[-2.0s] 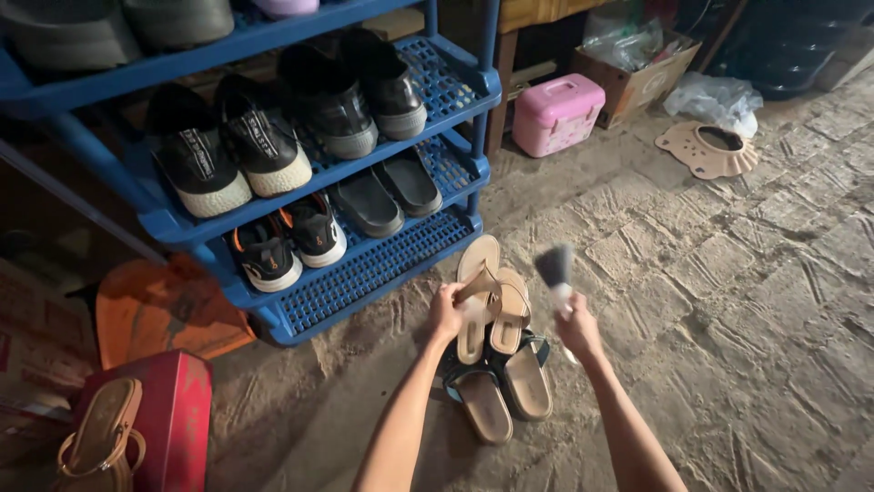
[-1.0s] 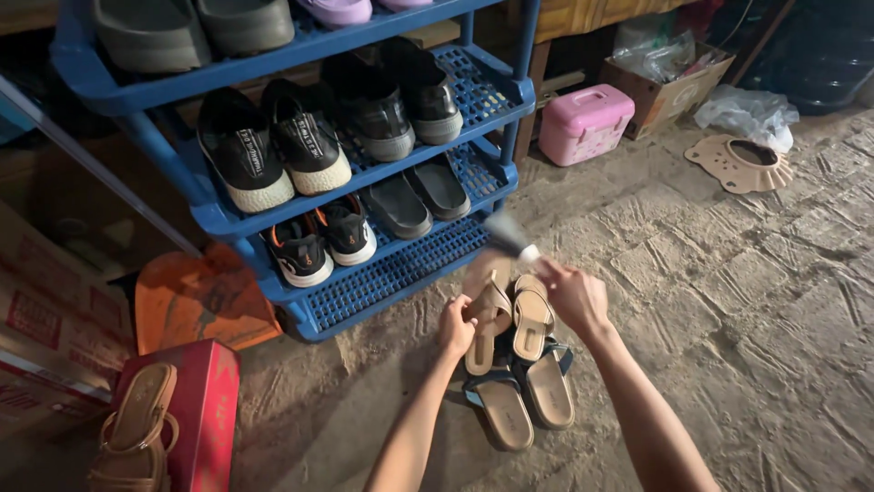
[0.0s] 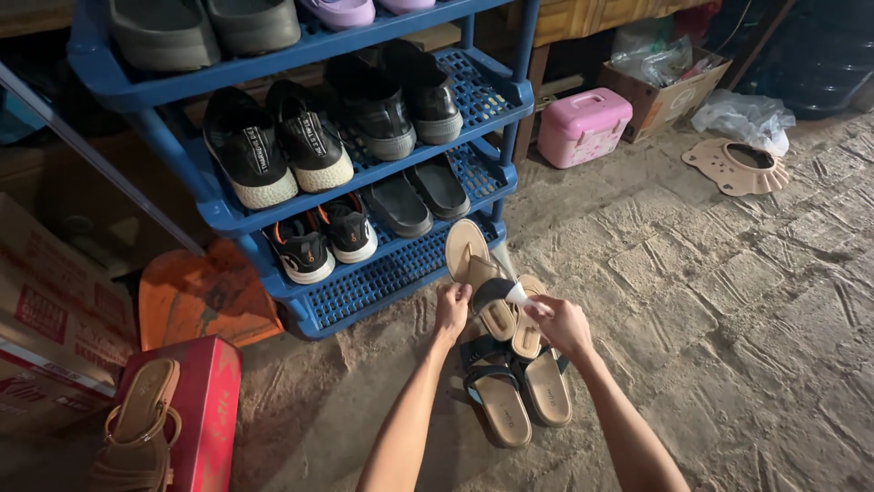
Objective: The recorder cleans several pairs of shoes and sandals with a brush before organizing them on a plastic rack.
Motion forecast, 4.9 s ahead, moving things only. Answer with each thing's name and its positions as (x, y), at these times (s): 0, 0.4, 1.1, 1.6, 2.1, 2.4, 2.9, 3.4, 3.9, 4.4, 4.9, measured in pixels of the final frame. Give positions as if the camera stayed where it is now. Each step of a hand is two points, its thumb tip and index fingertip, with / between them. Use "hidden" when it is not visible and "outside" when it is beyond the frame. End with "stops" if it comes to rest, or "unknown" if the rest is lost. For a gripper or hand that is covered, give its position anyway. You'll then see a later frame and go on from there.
hand brush with white handle and grey bristles: (515, 294) (506, 281) (580, 288) (552, 281) (557, 280) (590, 252) (565, 246) (565, 256) (531, 306) (565, 264) (550, 252)
tan flip-flop: (478, 277) (478, 264) (465, 269) (469, 278) (469, 284) (483, 300) (480, 324) stops
tan flip-flop: (529, 325) (529, 325) (529, 325) (518, 300) (522, 306) (542, 264) (524, 263) (502, 263) (475, 260) (483, 272) (487, 277)
left hand: (469, 282)/(464, 286) (484, 283)/(479, 280) (454, 275)/(448, 276) (456, 281)/(455, 283) (456, 284)/(455, 285) (478, 296)/(471, 300) (507, 276)/(495, 272) (486, 285)/(483, 281) (466, 278)/(459, 278) (465, 289)/(459, 281) (468, 297)/(468, 290)
right hand: (523, 311)/(525, 302) (510, 296)/(513, 294) (576, 299)/(582, 310) (536, 299)/(543, 305) (539, 304)/(550, 302) (567, 281)/(573, 267) (544, 279)/(546, 270) (553, 291)/(554, 280) (534, 318)/(545, 314) (566, 279)/(576, 280) (552, 270)/(564, 274)

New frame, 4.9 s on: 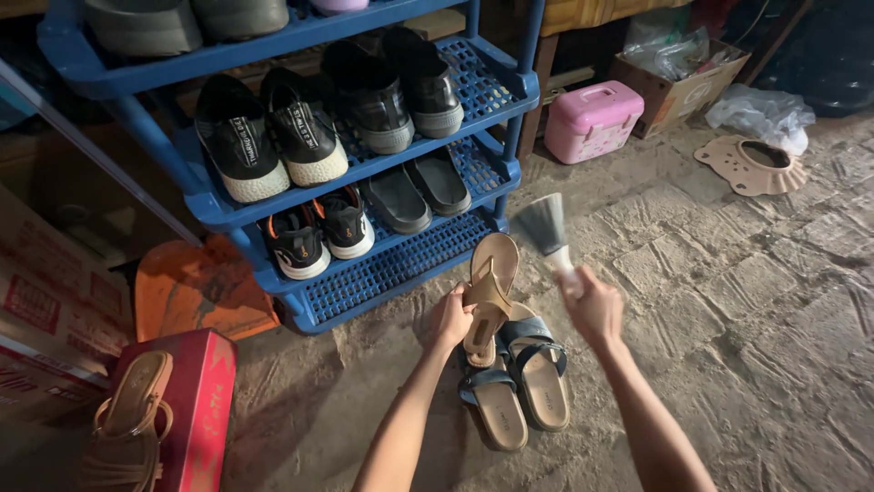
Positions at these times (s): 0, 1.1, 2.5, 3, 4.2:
hand brush with white handle and grey bristles: (557, 257) (571, 312) (547, 292) (515, 321) (600, 366)
tan flip-flop: (479, 354) (479, 354) (479, 354) (479, 354) (481, 304)
tan flip-flop: (489, 290) (457, 277) (468, 285) (485, 287) (538, 296)
left hand: (469, 302)/(469, 294) (461, 289)/(459, 274) (459, 291)/(462, 288) (478, 290)/(466, 284) (507, 349)/(475, 318)
right hand: (559, 277)/(571, 280) (576, 328)/(591, 326) (562, 317)/(569, 314) (527, 338)/(529, 324) (530, 335)/(572, 308)

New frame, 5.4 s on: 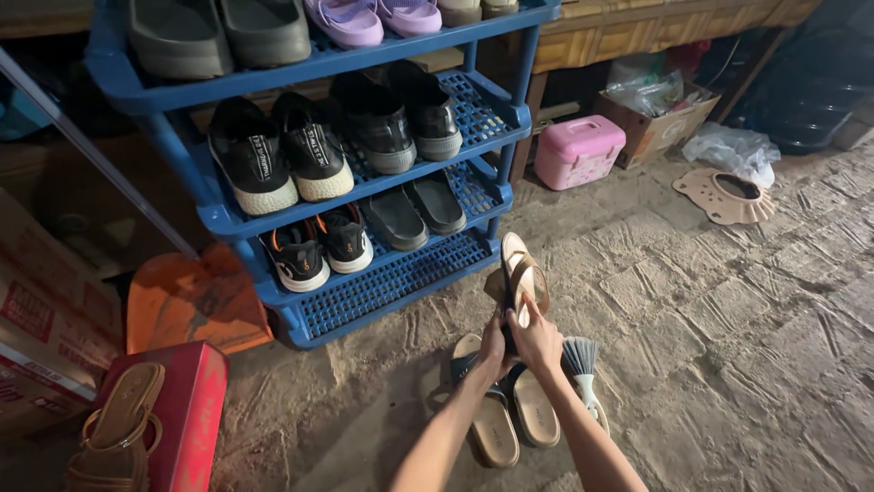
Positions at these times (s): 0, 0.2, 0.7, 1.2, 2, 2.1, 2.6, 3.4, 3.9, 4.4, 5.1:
tan flip-flop: (500, 291) (496, 284) (499, 254) (524, 221) (488, 189) (494, 206) (471, 169) (460, 175) (459, 176) (464, 188) (464, 188)
tan flip-flop: (523, 280) (522, 274) (528, 248) (554, 217) (520, 206) (517, 196) (491, 166) (477, 176) (480, 179) (484, 191) (484, 191)
sandal with dark blue straps: (488, 414) (488, 414) (488, 414) (488, 414) (488, 414) (488, 414) (488, 414) (488, 414) (488, 414) (488, 414) (495, 392)
left hand: (498, 310)/(518, 314) (496, 304)/(518, 302) (515, 279)/(515, 267) (538, 249)/(528, 241) (519, 227)/(514, 241) (514, 218)/(505, 226) (493, 202)/(478, 190) (479, 214)/(462, 190) (482, 219)/(469, 195) (485, 243)/(478, 230) (484, 348)/(480, 348)
right hand: (509, 313)/(526, 293) (508, 308)/(524, 286) (530, 279)/(540, 264) (559, 258)/(555, 254) (529, 235)/(521, 242) (521, 223)/(513, 226) (498, 190)/(493, 188) (486, 191)/(488, 197) (495, 204)/(501, 202) (515, 270)/(513, 282) (535, 343)/(537, 340)

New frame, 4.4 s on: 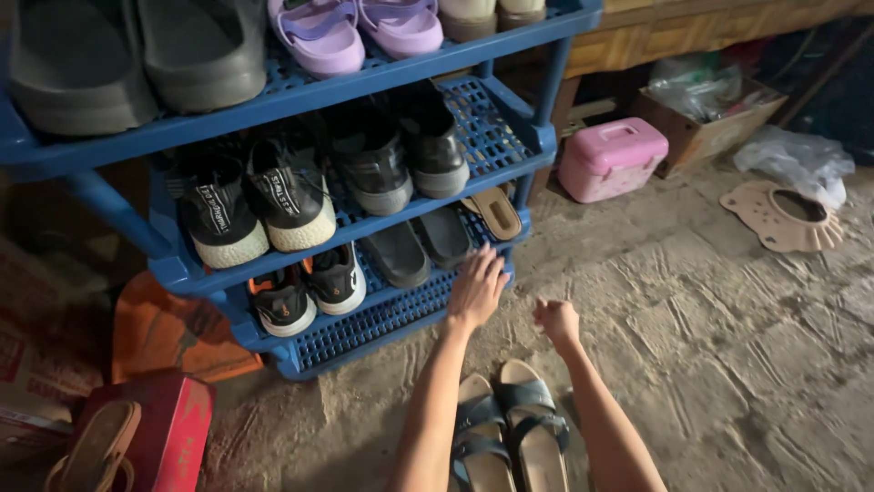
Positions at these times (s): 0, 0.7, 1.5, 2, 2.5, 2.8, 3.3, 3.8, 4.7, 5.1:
hand brush with white handle and grey bristles: (613, 421) (613, 421) (613, 421) (613, 421) (622, 427) (596, 362) (524, 382) (505, 390) (515, 381) (527, 399)
sandal with dark blue straps: (479, 437) (498, 440) (503, 388) (494, 416) stops
sandal with dark blue straps: (533, 426) (550, 434) (581, 388) (549, 413) stops
left hand: (507, 274)/(499, 256) (498, 388)/(492, 387) (498, 365)/(501, 361) (513, 362)/(514, 349) (479, 397)/(475, 388) (480, 380)/(473, 390) (460, 382)/(455, 391) (454, 378)/(447, 387) (448, 373)/(449, 371) (446, 373)/(445, 374)
right hand: (539, 297)/(536, 310) (556, 386)/(559, 381) (593, 380)/(598, 376) (587, 374)/(599, 361) (610, 445)/(637, 449) (572, 391)/(611, 371) (534, 393)/(548, 379) (521, 416)/(528, 389) (517, 417)/(524, 394) (527, 430)/(528, 402)

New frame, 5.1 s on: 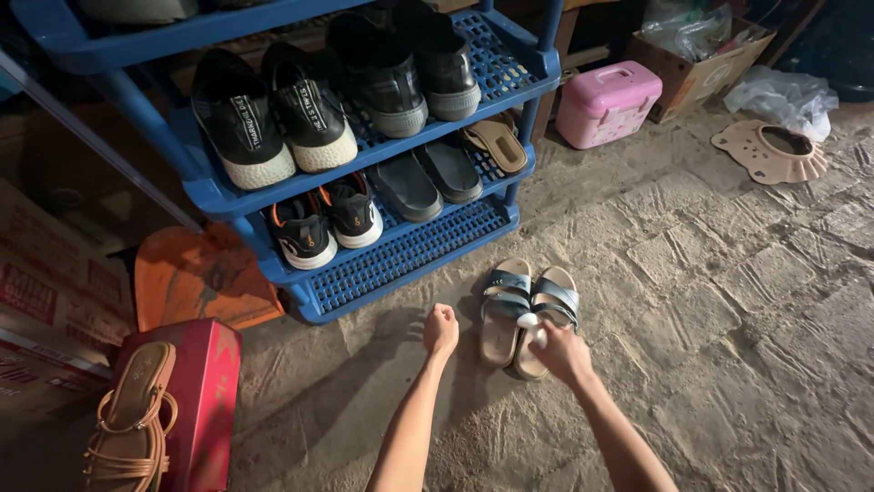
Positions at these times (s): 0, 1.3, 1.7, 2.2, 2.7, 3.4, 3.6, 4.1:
hand brush with white handle and grey bristles: (527, 321) (506, 320) (530, 352) (564, 364) (580, 338) (607, 296) (649, 283) (616, 305)
sandal with dark blue straps: (546, 317) (546, 317) (546, 317) (546, 317) (546, 317) (553, 335) (545, 344) (544, 346)
left hand: (449, 307)/(448, 309) (462, 311)/(461, 314) (472, 314)/(473, 316) (507, 320)/(506, 321) (516, 325)/(511, 320) (529, 325)/(524, 314) (520, 339)/(516, 327) (517, 330)/(517, 323)
right hand: (529, 346)/(528, 324) (518, 334)/(521, 324) (539, 351)/(540, 343) (572, 366)/(571, 349) (577, 357)/(581, 338) (581, 324)/(586, 307) (623, 310)/(637, 305) (587, 323)/(603, 317)

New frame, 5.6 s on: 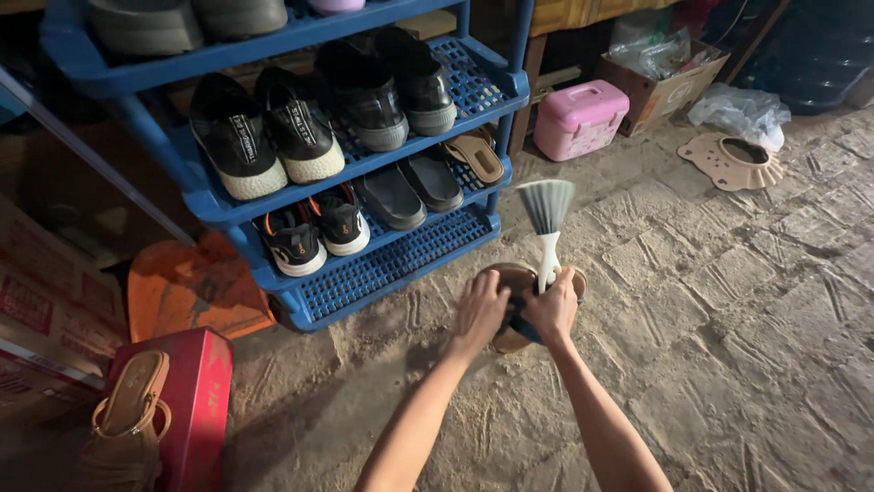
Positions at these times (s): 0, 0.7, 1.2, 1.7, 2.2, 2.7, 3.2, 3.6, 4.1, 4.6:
hand brush with white handle and grey bristles: (549, 238) (545, 259) (551, 248) (546, 243) (536, 287) (503, 278) (573, 303) (525, 293) (558, 277) (490, 312)
sandal with dark blue straps: (505, 301) (491, 297) (486, 291) (471, 313) (459, 315) (454, 313) (464, 294) (466, 295) (467, 290) (470, 287)
sandal with dark blue straps: (546, 306) (575, 303) (546, 300) (510, 281) (494, 283) (490, 286) (482, 244) (490, 249) (487, 243) (486, 230)
left hand: (505, 297)/(505, 287) (501, 299)/(501, 296) (518, 305)/(525, 269) (493, 268)/(492, 279) (484, 276)/(478, 270) (473, 278)/(472, 279) (451, 237)/(447, 242) (469, 247)/(466, 256) (455, 244)/(452, 252) (445, 237)/(440, 246)
right hand: (526, 287)/(559, 273) (551, 302)/(571, 283) (547, 288)/(547, 279) (552, 278)/(559, 266) (545, 308)/(553, 322) (526, 302)/(530, 289) (574, 327)/(585, 343) (528, 323)/(544, 302) (562, 303)/(584, 299) (504, 337)/(506, 312)

